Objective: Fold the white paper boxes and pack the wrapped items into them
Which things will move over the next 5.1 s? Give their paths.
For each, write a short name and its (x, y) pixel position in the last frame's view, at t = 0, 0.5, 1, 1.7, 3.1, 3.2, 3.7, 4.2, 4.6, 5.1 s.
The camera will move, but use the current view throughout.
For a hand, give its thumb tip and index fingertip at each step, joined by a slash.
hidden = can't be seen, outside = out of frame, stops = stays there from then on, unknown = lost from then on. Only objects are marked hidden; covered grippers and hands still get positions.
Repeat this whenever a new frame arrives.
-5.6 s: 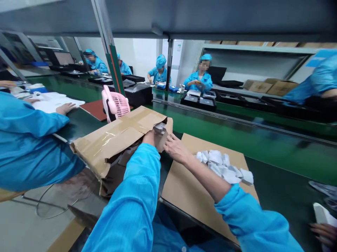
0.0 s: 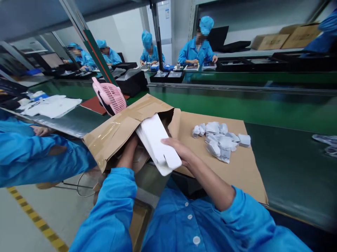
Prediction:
stack of flat white box blanks: (158, 143) (193, 169) (197, 173) (200, 189) (202, 187) stops
right hand: (159, 141)/(159, 143) (209, 178)/(194, 167) (210, 188)/(198, 175) (213, 196)/(204, 182) (220, 200)/(214, 190) (219, 199)/(213, 190) (219, 199)/(213, 190) (219, 200)/(214, 190) (221, 203)/(215, 194) (219, 199)/(214, 190)

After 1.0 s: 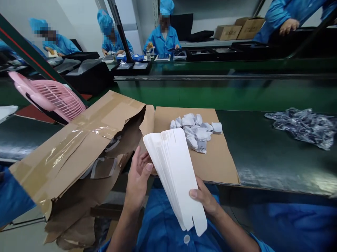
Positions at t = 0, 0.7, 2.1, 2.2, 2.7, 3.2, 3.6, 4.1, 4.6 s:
stack of flat white box blanks: (176, 176) (181, 193) (183, 189) (182, 189) (182, 189) (182, 190) (183, 190) (183, 189) (185, 192)
left hand: (153, 162)/(141, 147) (169, 182)/(167, 173) (167, 184)/(162, 174) (169, 185)/(163, 175) (170, 184)/(163, 173) (169, 185)/(163, 173) (169, 182)/(164, 172) (169, 183)/(162, 172) (166, 182)/(160, 172)
right hand: (189, 192)/(177, 177) (193, 199)/(185, 183) (200, 201)/(194, 190) (200, 200)/(194, 189) (199, 200)/(193, 189) (199, 201)/(194, 189) (201, 204)/(196, 193) (199, 200)/(195, 189) (210, 199)/(206, 190)

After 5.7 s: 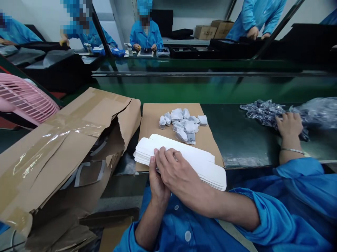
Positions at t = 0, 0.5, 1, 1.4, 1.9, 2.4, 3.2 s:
torn brown paper package: (68, 157) (68, 157) (68, 157) (68, 157) (68, 157) (68, 157) (70, 151)
stack of flat white box blanks: (179, 161) (176, 158) (153, 119) (161, 142) (167, 151) (168, 152) (189, 95)
left hand: (154, 157)/(164, 148) (155, 151)/(156, 140) (155, 125)/(148, 106) (149, 152)/(141, 134) (133, 150)/(129, 136) (144, 142)/(141, 131) (48, 202)/(25, 183)

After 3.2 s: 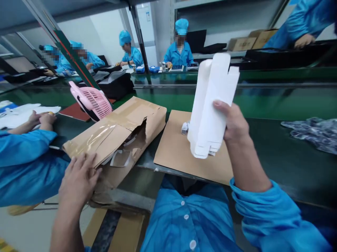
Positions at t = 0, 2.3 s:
torn brown paper package: (116, 140) outside
stack of flat white box blanks: (212, 106) (144, 120)
right hand: (212, 104)/(209, 99) (71, 168)/(69, 150)

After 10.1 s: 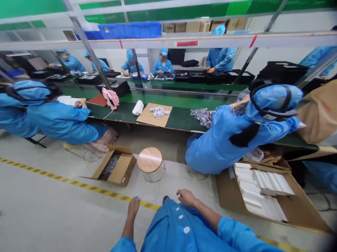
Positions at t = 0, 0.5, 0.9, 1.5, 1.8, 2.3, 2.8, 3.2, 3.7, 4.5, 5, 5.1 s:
single white paper box: hidden hidden hidden hidden hidden (146, 115) (149, 117) (157, 117) (155, 116) (151, 111) stops
right hand: (177, 197)/(178, 193) (173, 132)/(174, 130) (165, 121)/(168, 119) (166, 119)/(170, 117) (156, 121)/(157, 118) (146, 115)/(147, 115) (151, 121)/(151, 115) (158, 120)/(156, 115) (155, 118)/(155, 114) (153, 113)/(153, 110) stops

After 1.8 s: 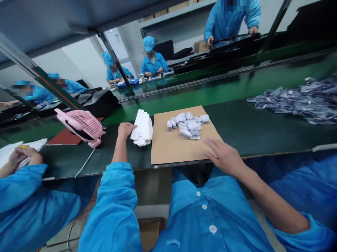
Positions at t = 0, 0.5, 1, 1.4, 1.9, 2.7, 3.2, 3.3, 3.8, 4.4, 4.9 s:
single white paper box: hidden (178, 145) (181, 144) (205, 140) (196, 139) (184, 127) (183, 124) (181, 125) (184, 121) (191, 130) (187, 134)
left hand: (134, 119)/(133, 121) (168, 150)/(166, 146) (171, 141)/(169, 142) (191, 141)/(194, 141) (185, 137)/(185, 136) (186, 127)/(175, 120) (185, 126)/(167, 121) (184, 126)/(164, 120) (184, 129)/(174, 116) (188, 135)/(191, 126) (186, 138)/(175, 123)
right hand: (207, 152)/(204, 141) (178, 144)/(177, 142) (188, 153)/(183, 136) (209, 145)/(200, 133) (197, 142)/(193, 131) (190, 130)/(187, 123) (191, 136)/(192, 122) (189, 136)/(191, 120) (187, 127)/(183, 116) (191, 109)/(191, 118) (186, 122)/(185, 122)

